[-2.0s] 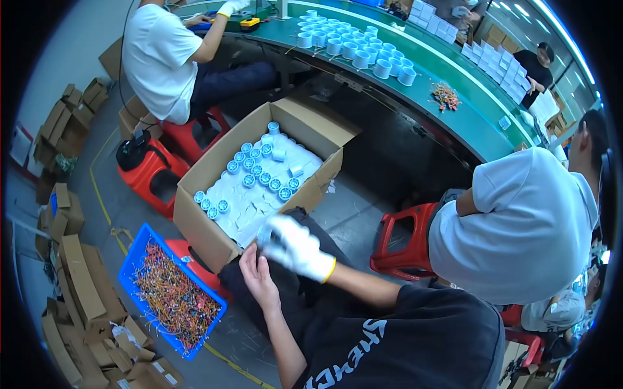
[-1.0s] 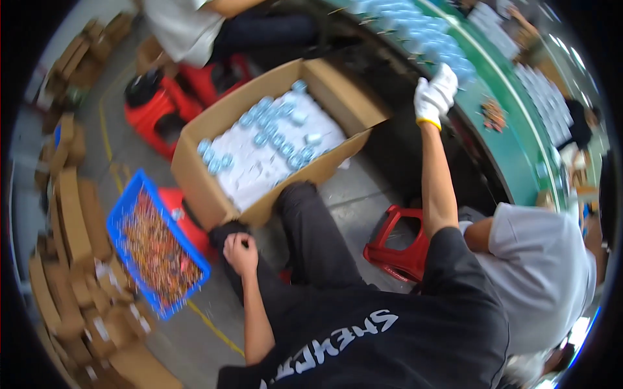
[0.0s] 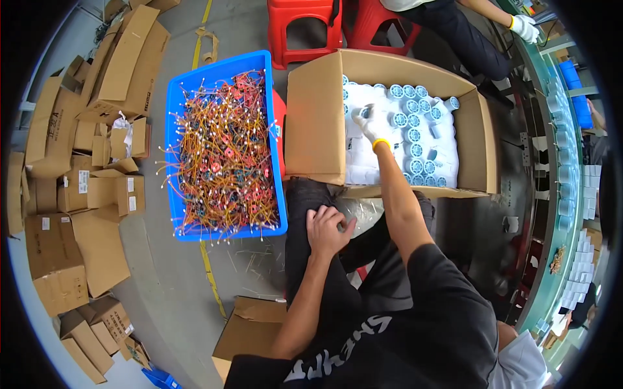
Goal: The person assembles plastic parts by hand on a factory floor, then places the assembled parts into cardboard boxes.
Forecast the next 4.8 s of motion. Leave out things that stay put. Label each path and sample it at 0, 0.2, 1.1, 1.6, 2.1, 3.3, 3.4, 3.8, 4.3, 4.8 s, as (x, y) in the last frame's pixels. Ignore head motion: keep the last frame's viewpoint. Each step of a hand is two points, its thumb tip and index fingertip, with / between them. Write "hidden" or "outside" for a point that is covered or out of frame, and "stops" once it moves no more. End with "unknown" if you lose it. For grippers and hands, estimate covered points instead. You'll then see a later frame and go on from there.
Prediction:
light blue cylindrical plastic housing: (366, 114) (378, 131) (249, 297) (242, 297) (250, 275) (261, 324) (264, 341) (298, 351) (298, 361) (269, 297)
small circuit board with orange wire: hidden hidden (262, 175) (252, 170) (252, 183) (273, 255) (279, 255) (300, 266) (332, 270) (365, 283)
left hand: (354, 219)/(342, 225) (348, 213)/(337, 221) (250, 269)/(253, 262) (240, 262)/(243, 249) (249, 236)/(240, 220) (255, 273)/(259, 245) (255, 289)/(265, 260) (298, 297)/(306, 249) (262, 301)/(302, 287) (233, 259)/(256, 245)
right hand: (359, 116)/(367, 106) (388, 128)/(374, 123) (268, 181)/(266, 170) (251, 168)/(250, 165) (254, 180)/(249, 180) (294, 243)/(271, 221) (300, 251)/(281, 233) (309, 273)/(296, 257) (334, 273)/(333, 247) (372, 296)/(374, 270)

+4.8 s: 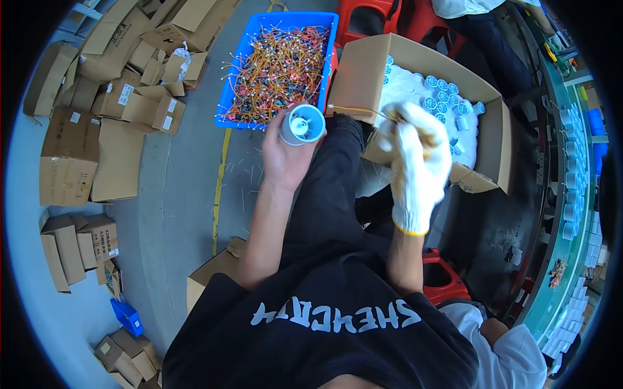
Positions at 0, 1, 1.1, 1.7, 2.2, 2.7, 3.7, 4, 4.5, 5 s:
light blue cylindrical plastic housing: (303, 125) (297, 134) (297, 134) (299, 131) (308, 129) (305, 132) (309, 130) (312, 131) (315, 130) (332, 125)
small circuit board with orange wire: (388, 118) (338, 157) (338, 156) (322, 144) (321, 137) (322, 135) (322, 132) (315, 131) hidden hidden
left hand: (277, 111)/(302, 104) (264, 125)/(282, 100) (263, 124)/(281, 98) (254, 123)/(294, 98) (284, 111)/(314, 94) (285, 109)/(311, 92) (293, 112)/(318, 93) (293, 108)/(319, 88) (291, 103)/(330, 100) (325, 129)/(318, 106)
right hand: (393, 131)/(397, 109) (339, 176)/(345, 156) (337, 177)/(343, 157) (316, 157)/(332, 135) (315, 148)/(337, 128) (321, 148)/(338, 131) (322, 143)/(342, 121) (322, 142)/(357, 105) (317, 143)/(341, 103) (327, 137)/(347, 115)

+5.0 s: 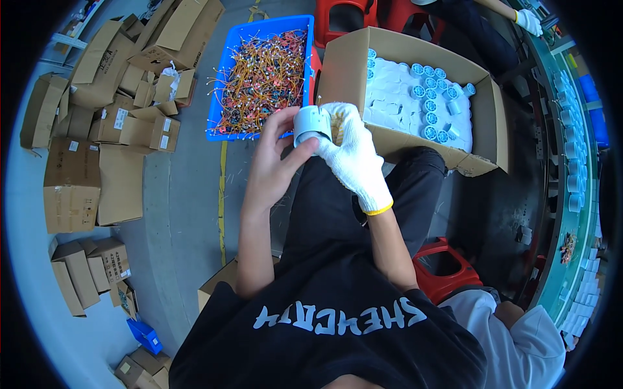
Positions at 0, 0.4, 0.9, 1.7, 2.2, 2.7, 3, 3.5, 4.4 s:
light blue cylindrical plastic housing: (312, 126) (315, 124) (319, 122) (316, 116) (317, 116) (346, 147) (369, 150) (487, 147) (571, 188)
left hand: (303, 132)/(297, 110) (326, 139)/(305, 106) (328, 139)/(304, 99) (325, 130)/(300, 95) (324, 126)/(301, 100) (335, 123)/(333, 122) (362, 147)/(360, 132) (422, 150)/(418, 131) (342, 151)/(344, 149)
right hand: (310, 139)/(327, 114) (317, 134)/(327, 113) (319, 130)/(327, 111) (321, 124)/(330, 101) (320, 124)/(336, 97) (344, 151)/(362, 124) (371, 160)/(388, 137) (482, 146)/(501, 148) (569, 181)/(581, 193)

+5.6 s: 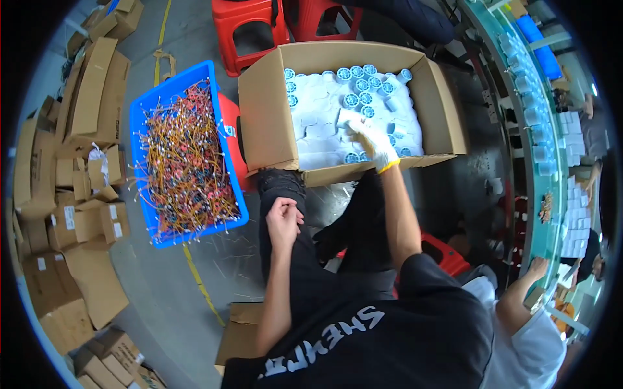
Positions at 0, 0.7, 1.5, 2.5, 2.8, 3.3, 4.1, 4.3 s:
light blue cylindrical plastic housing: (349, 120) (246, 271) (189, 276) (243, 284) (248, 284) (246, 297) (254, 311) (255, 315)
small circuit board with orange wire: hidden hidden (185, 228) (252, 250) (258, 248) (262, 257) (275, 246) (279, 256)
left hand: (291, 205)/(293, 204) (229, 260)/(242, 242) (191, 250)/(176, 242) (262, 254)/(238, 243) (264, 251)/(243, 246) (266, 265)/(247, 252) (244, 277)/(253, 266) (235, 282)/(251, 270)
right hand: (346, 127)/(347, 126) (260, 205)/(254, 187) (175, 221)/(179, 217) (263, 260)/(250, 235) (268, 255)/(256, 232) (279, 247)/(257, 225) (288, 243)/(277, 224) (292, 249)/(278, 227)

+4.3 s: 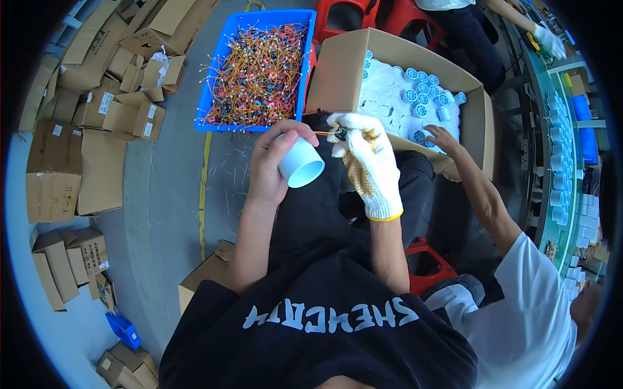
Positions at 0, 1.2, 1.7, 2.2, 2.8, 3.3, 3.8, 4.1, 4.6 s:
light blue cylindrical plastic housing: (300, 161) (289, 133) (297, 134) (292, 134) (286, 136) (289, 129) (293, 130) (299, 132) (273, 128)
small circuit board with orange wire: (340, 133) (343, 162) (329, 153) (313, 144) (302, 140) (305, 129) (314, 131) (328, 130) (367, 148)
left hand: (292, 135)/(309, 136) (257, 120)/(285, 108) (253, 114)/(292, 109) (260, 110)/(303, 99) (268, 113)/(305, 110) (272, 106)/(306, 106) (272, 106)/(312, 106) (267, 102)/(319, 102) (233, 104)/(273, 94)
right hand: (353, 134)/(348, 114) (339, 178)/(348, 152) (325, 166)/(337, 139) (312, 155)/(329, 129) (309, 149)/(311, 127) (312, 138)/(315, 113) (319, 144)/(334, 109) (330, 145)/(352, 105) (378, 160)/(398, 124)

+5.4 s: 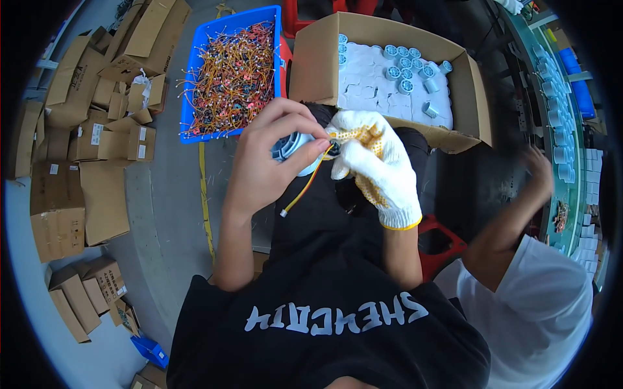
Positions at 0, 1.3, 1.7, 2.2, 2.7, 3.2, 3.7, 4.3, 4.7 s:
light blue cylindrical plastic housing: (296, 153) (282, 168) (277, 171) (227, 198) (289, 172) (278, 179) (273, 145) (275, 139) (279, 138)
small circuit board with orange wire: (332, 148) (302, 150) (295, 149) (301, 141) (307, 136) (312, 152) (329, 157) (327, 150) (320, 154)
left hand: (323, 146)/(318, 136) (297, 157)/(289, 156) (289, 155)/(283, 155) (227, 175)/(224, 177) (304, 160)/(298, 135) (255, 148)/(288, 147) (235, 113)/(266, 110) (240, 107)/(268, 106) (239, 109)/(269, 104)
right hand: (345, 150)/(340, 121) (309, 156)/(313, 147) (304, 152)/(306, 144) (309, 140)/(307, 128) (319, 140)/(322, 127) (326, 150)/(324, 122) (329, 181)/(343, 140) (325, 172)/(342, 137) (314, 174)/(327, 145)

